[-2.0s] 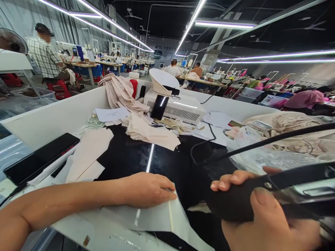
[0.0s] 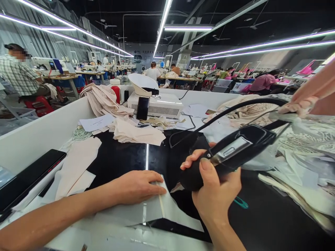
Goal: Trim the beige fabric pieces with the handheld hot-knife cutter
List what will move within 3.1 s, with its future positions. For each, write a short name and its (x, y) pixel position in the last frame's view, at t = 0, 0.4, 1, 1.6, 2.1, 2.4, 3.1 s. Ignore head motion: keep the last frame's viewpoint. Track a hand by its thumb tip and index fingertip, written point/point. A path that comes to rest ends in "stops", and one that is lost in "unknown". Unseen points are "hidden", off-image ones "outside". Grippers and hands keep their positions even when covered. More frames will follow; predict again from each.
black handheld hot-knife cutter: (229, 155) (221, 157) (242, 162) (230, 160) (239, 164) (233, 165) (268, 184)
pale beige fabric piece: (156, 208) (155, 206) (162, 201) (162, 210) (165, 213) (164, 211) (145, 183)
left hand: (156, 192)/(164, 194) (155, 191)/(164, 193) (163, 194)/(165, 193) (163, 203)/(164, 202) (163, 206)/(168, 205) (163, 205)/(166, 204) (165, 208)/(166, 211)
right hand: (196, 152)/(207, 149) (193, 152)/(201, 150) (203, 160)/(214, 152) (198, 157)/(206, 152) (200, 160)/(212, 153) (200, 161)/(210, 156) (220, 176)/(233, 167)

